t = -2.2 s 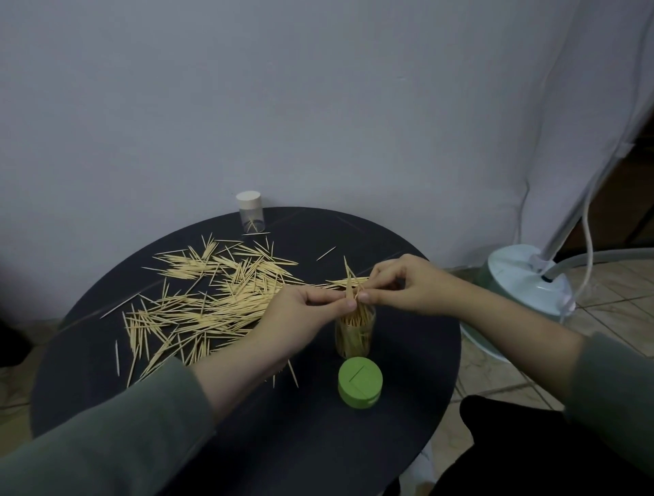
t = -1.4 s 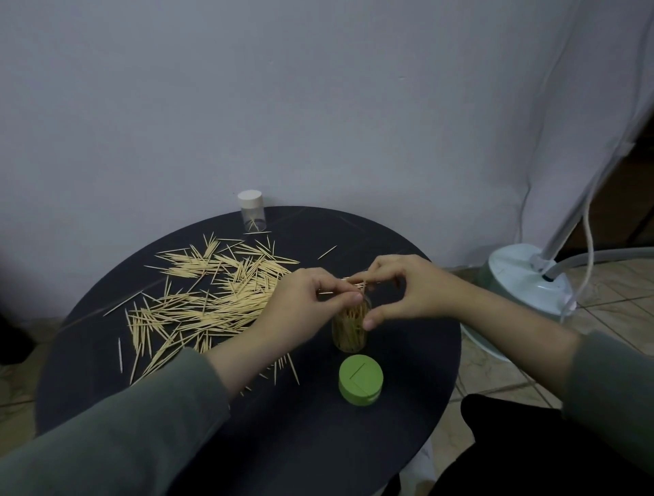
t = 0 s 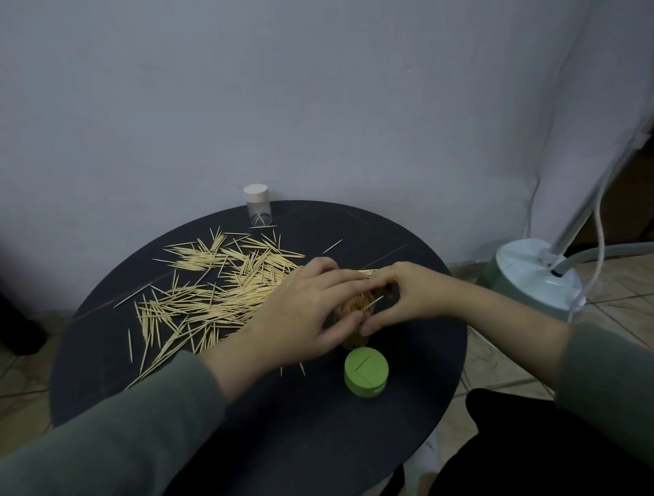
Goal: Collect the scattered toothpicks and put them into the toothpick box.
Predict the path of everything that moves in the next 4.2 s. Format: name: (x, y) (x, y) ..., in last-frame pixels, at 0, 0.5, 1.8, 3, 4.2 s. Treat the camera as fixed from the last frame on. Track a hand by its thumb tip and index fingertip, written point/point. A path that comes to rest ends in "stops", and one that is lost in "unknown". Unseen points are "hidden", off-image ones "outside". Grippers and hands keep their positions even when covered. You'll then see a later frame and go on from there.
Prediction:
bunch of toothpicks: (354, 275) (354, 275) (354, 275) (343, 277) (345, 237)
left hand: (360, 314)/(372, 284) (360, 312)/(358, 309) (335, 278)/(343, 261) (313, 277)/(314, 267) (324, 250)/(325, 250)
right hand: (359, 329)/(349, 311) (358, 330)/(340, 306) (382, 316)/(354, 295) (355, 270)/(349, 271) (349, 249)/(344, 244)

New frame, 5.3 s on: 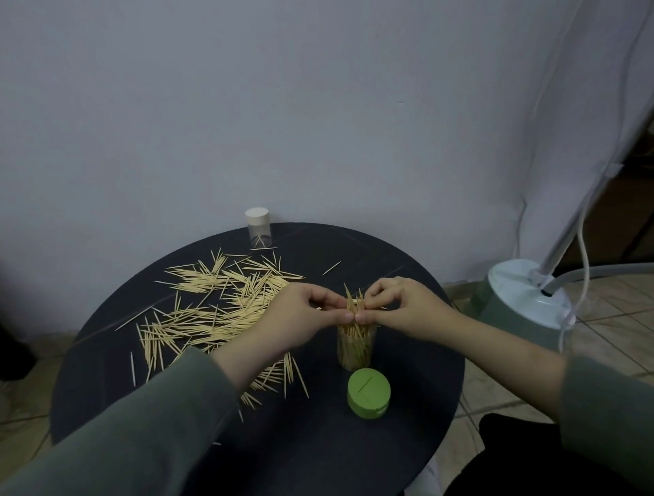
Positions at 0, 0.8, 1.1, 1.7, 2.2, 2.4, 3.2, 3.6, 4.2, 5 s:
bunch of toothpicks: hidden hidden hidden hidden hidden hidden (313, 313) (312, 316) (304, 303) (344, 282)
few toothpicks: hidden hidden hidden hidden (349, 301) (349, 301) (343, 301) (342, 304) (340, 290) (362, 283)
left hand: (354, 312)/(352, 303) (348, 309)/(374, 284) (339, 340)/(370, 327) (339, 337)/(369, 306) (332, 338)/(334, 313) (316, 328)/(312, 300) (302, 309)/(300, 308) (308, 308)/(304, 305) (307, 295)/(303, 293) (343, 269)/(351, 265)
right hand: (350, 318)/(351, 316) (355, 351)/(351, 326) (355, 350)/(341, 321) (377, 338)/(349, 315) (363, 312)/(362, 307) (361, 306)/(359, 299) (350, 296)/(347, 291) (349, 300)/(347, 290) (346, 287)/(343, 285) (359, 287)/(351, 282)

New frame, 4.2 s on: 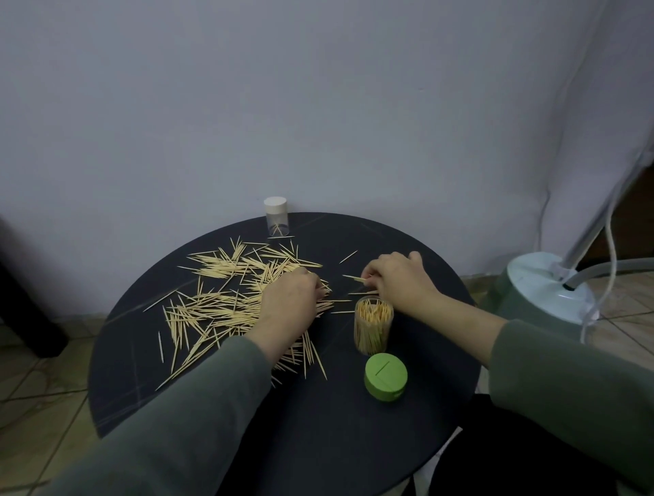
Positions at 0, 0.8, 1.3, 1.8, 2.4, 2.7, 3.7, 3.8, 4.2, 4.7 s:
bunch of toothpicks: (322, 289) (363, 269) (370, 292) (372, 310) hidden hidden hidden hidden hidden hidden
few toothpicks: (358, 278) (381, 270) (377, 290) (377, 307) hidden hidden hidden hidden hidden hidden
left hand: (325, 282)/(320, 280) (362, 256)/(369, 252) (367, 280)/(376, 277) (366, 294)/(370, 287) (381, 320)/(382, 281) (392, 314)/(388, 284) (376, 283)/(374, 277) (373, 293)/(373, 289) (387, 326)/(386, 288) (398, 331)/(395, 289)
right hand: (364, 275)/(361, 273) (377, 273)/(370, 268) (375, 291)/(369, 285) (371, 310)/(363, 290) (375, 336)/(369, 314) (374, 336)/(370, 313) (374, 345)/(362, 311) (375, 344)/(364, 313) (378, 344)/(370, 317) (379, 346)/(366, 311)

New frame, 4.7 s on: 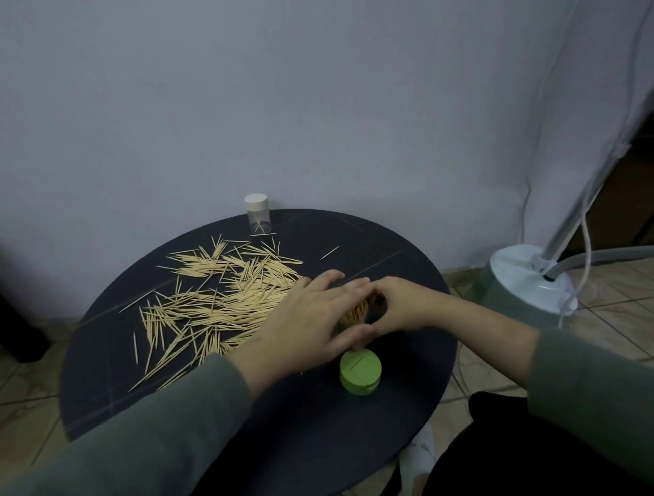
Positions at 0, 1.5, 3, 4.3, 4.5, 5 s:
bunch of toothpicks: hidden hidden hidden (279, 296) (282, 294) (290, 288)
left hand: (370, 325)/(370, 284) (156, 393)/(145, 359) (246, 325)/(246, 312) (265, 309)/(260, 296) (261, 302)/(260, 297) (254, 296)/(257, 295)
right hand: (354, 340)/(344, 306) (175, 397)/(185, 381) (285, 316)/(289, 312) (285, 287)/(290, 283) (289, 285)/(295, 281) (295, 278)/(297, 278)

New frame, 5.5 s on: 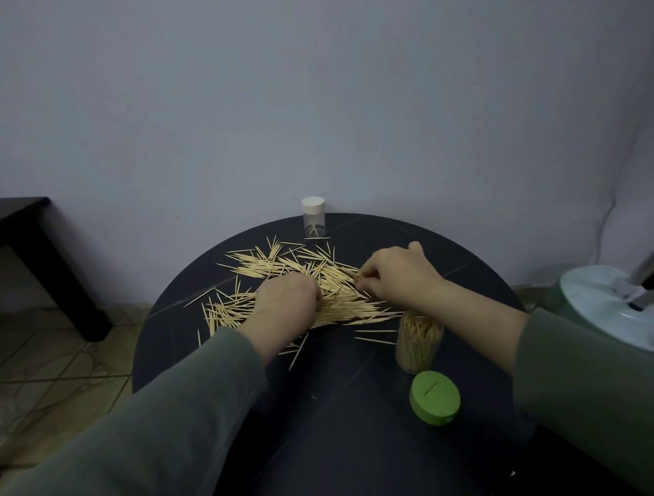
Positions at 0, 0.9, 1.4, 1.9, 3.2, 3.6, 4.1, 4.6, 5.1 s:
bunch of toothpicks: (323, 297) (345, 280) (355, 268) (372, 252) (408, 275) (416, 299) (419, 317) (422, 327) hidden
bunch of toothpicks: (357, 279) (369, 265) (376, 253) (409, 253) (428, 284) (424, 307) (424, 320) (425, 329) hidden
left hand: (314, 297)/(320, 297) (337, 275)/(335, 277) (352, 279)/(353, 280) (373, 265)/(374, 259) (413, 289)/(423, 284) (417, 312)/(421, 308) (417, 318)/(418, 308) (413, 294)/(418, 290) (427, 328)/(442, 288)
right hand: (353, 276)/(356, 276) (366, 268)/(365, 266) (369, 255)/(368, 257) (400, 262)/(392, 256) (414, 301)/(412, 293) (419, 311)/(414, 302) (417, 307)/(415, 302) (409, 314)/(411, 300) (419, 358)/(406, 317)

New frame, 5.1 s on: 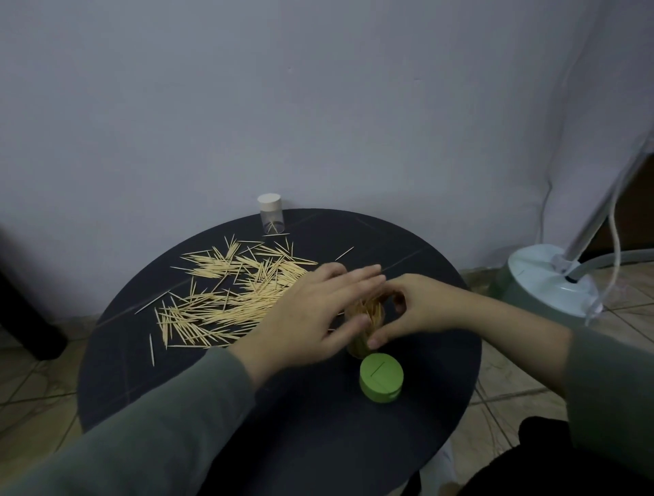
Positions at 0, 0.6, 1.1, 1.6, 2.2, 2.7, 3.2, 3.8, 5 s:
bunch of toothpicks: hidden hidden hidden (324, 303) (329, 299) (331, 301) (329, 300) (328, 304) (333, 256)
few toothpicks: hidden hidden hidden (365, 290) (357, 292) (351, 294) (348, 293) (347, 295) (360, 265)
left hand: (368, 312)/(382, 274) (352, 310)/(354, 293) (376, 342)/(379, 306) (338, 306)/(337, 279) (328, 299)/(324, 287) (331, 298)/(326, 295) (328, 296)/(325, 289) (326, 293)/(326, 287) (332, 248)/(339, 240)
right hand: (365, 342)/(357, 304) (366, 340)/(352, 300) (367, 341)/(355, 312) (380, 313)/(366, 289) (366, 289)/(366, 280) (355, 285)/(351, 281) (356, 293)/(355, 279) (359, 295)/(358, 276) (352, 259)/(347, 259)

